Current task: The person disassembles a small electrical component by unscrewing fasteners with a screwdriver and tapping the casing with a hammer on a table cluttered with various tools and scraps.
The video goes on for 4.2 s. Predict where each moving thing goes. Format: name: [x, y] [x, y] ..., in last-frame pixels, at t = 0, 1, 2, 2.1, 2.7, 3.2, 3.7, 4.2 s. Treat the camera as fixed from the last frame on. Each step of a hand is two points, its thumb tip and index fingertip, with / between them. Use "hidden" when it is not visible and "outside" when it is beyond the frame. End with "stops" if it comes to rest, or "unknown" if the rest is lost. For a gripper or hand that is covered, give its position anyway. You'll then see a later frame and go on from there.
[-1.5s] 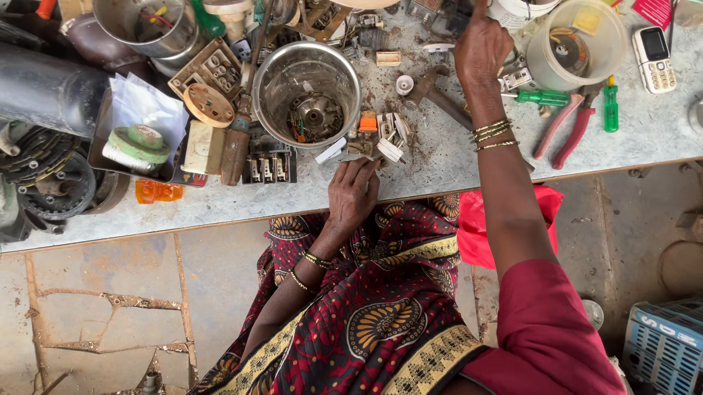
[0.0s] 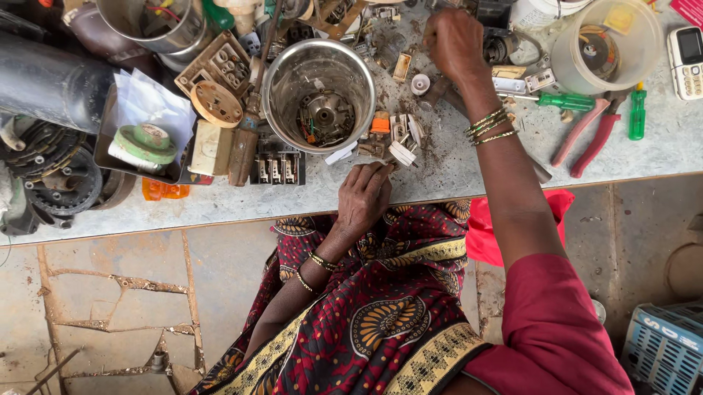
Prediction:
small white electrical switch piece: hidden hidden [431, 46] [407, 51] [428, 74] [460, 52] stops
black box-shaped electrical component: [494, 13] [494, 13] [494, 13] [494, 13] [494, 13] [494, 13] [489, 29] [395, 53]
right hand: [436, 38]/[432, 43] [428, 35]/[400, 18] [418, 59]/[418, 51] [389, 69]/[394, 60] [434, 77]/[424, 55] [367, 74]/[374, 70] [497, 50]/[499, 25] [420, 70]/[410, 56]

